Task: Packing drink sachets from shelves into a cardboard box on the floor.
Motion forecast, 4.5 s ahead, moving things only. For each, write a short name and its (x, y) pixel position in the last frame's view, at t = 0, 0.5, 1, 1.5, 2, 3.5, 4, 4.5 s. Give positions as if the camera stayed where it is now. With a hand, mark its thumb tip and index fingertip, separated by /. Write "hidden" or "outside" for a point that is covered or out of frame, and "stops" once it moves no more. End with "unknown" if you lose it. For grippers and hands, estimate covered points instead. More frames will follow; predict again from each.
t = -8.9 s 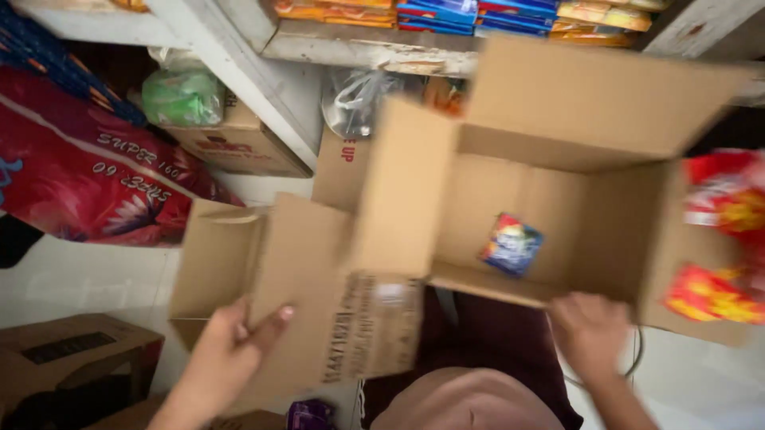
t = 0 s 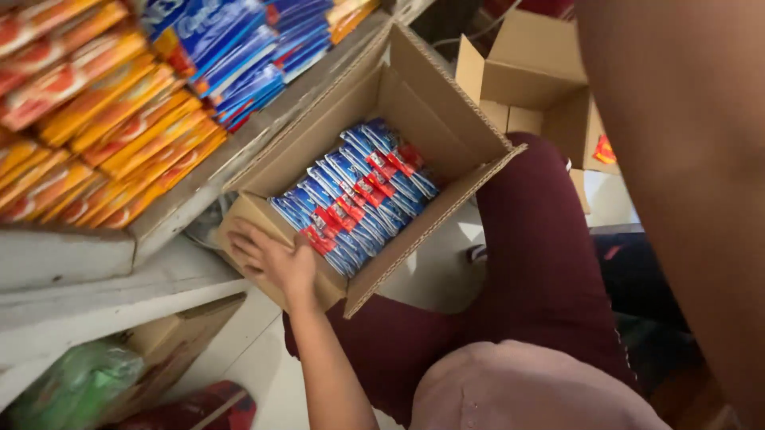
cardboard box of blue sachet bundles: (365, 179) (363, 182) (357, 215) (369, 218) (370, 230) (351, 232) (354, 213) (367, 237)
left hand: (302, 236)/(231, 222) (302, 237)/(239, 224) (430, 325)/(381, 258) (459, 331)/(393, 272) (418, 304)/(355, 281) (236, 421)/(232, 426) (230, 395)/(192, 425) (383, 382)/(297, 319)

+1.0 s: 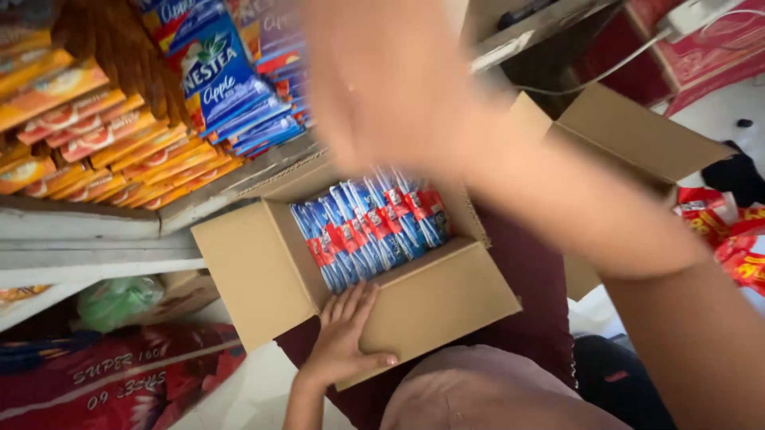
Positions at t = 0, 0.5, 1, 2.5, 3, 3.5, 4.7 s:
cardboard box of blue sachet bundles: (365, 239) (376, 246) (377, 251) (348, 259) (354, 248) (361, 271) (372, 248)
bundle of blue Nestea sachets: hidden hidden hidden (424, 228) (424, 228) (424, 228) (430, 197)
left hand: (396, 363)/(374, 285) (422, 377)/(381, 301) (395, 337)/(345, 297) (199, 392)/(197, 393) (199, 371)/(164, 384) (331, 404)/(276, 323) (443, 213)/(430, 209)
right hand: (291, 137)/(283, 105) (477, 217)/(469, 207) (421, 220)/(420, 199) (555, 163)/(556, 184) (543, 163)/(557, 165) (469, 325)/(438, 247) (491, 331)/(450, 279)

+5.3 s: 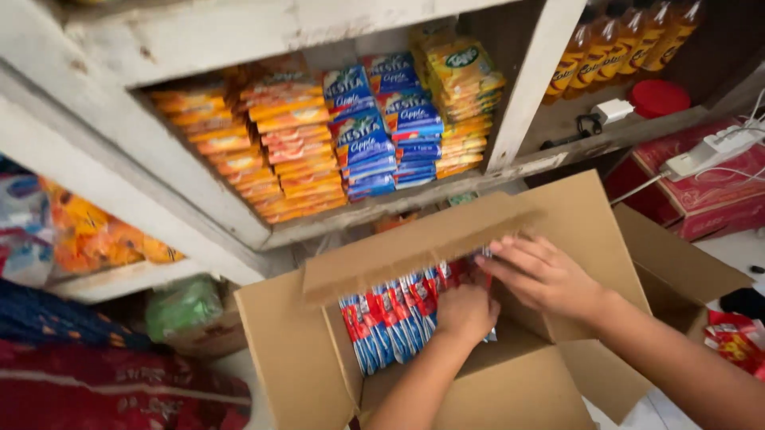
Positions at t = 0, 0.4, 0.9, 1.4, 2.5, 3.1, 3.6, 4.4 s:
cardboard box of blue sachet bundles: (430, 317) (430, 319) (432, 321) (429, 314) (405, 302) stops
bundle of blue Nestea sachets: (480, 287) (487, 295) (496, 292) (446, 307) (420, 273) (425, 315) (418, 311) (434, 308)
red and white paper band: (482, 278) (488, 288) (497, 297) (448, 304) (422, 277) (419, 315) (417, 317) (427, 323)
left hand: (491, 304)/(478, 277) (497, 313)/(488, 297) (507, 324)/(497, 309) (432, 315)/(440, 298) (391, 266)/(406, 262) (408, 297)/(410, 297) (407, 287)/(408, 289) (427, 276)/(418, 285)
right hand: (500, 281)/(480, 264) (423, 266)/(402, 190) (424, 252)/(386, 199) (426, 234)/(417, 194) (434, 281)/(414, 282) (430, 330)/(417, 323) (425, 327)/(412, 299) (434, 323)/(424, 315)

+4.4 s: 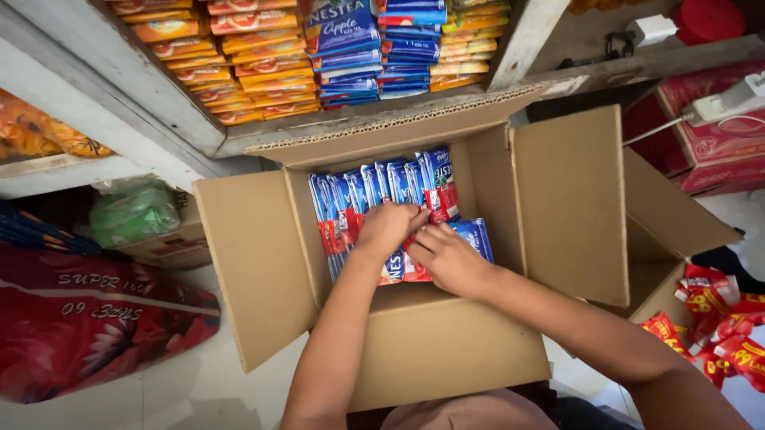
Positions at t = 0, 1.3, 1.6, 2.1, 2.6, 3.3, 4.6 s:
bundle of blue Nestea sachets: (430, 251) (453, 297) (428, 312) (442, 389) (446, 406) (449, 406) (464, 392)
red and white paper band: (417, 263) (456, 313) (436, 318) (464, 419) outside (493, 426) (476, 426)
left hand: (426, 212)/(413, 220) (425, 349)/(454, 282) (400, 371)/(422, 301) (412, 395)/(448, 354) (404, 389)/(438, 362) outside/(447, 362) (436, 369)/(449, 369)
right hand: (426, 265)/(416, 256) (446, 282)/(437, 280) (480, 325)/(495, 336) outside/(478, 410) outside (540, 429)/(508, 405) outside

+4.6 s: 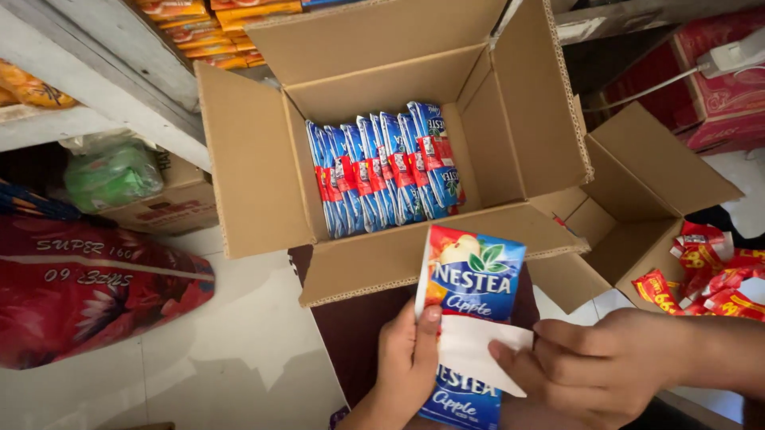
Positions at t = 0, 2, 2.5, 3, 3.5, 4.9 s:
bundle of blue Nestea sachets: (466, 328) (470, 338) (478, 354) (507, 329) (511, 333) (500, 334)
red and white paper band: (480, 351) (610, 348) (455, 276) (570, 252) (591, 263) (603, 260)
left hand: (438, 308)/(451, 310) (449, 294)/(476, 269) (487, 369)/(506, 297) (487, 341)/(520, 311) (472, 365)/(497, 353) (465, 367)/(477, 338)
right hand: (543, 373)/(514, 355) (715, 352)/(634, 369) (507, 221)/(427, 222) (699, 193)/(638, 182) (714, 194)/(655, 204) (695, 212)/(686, 169)

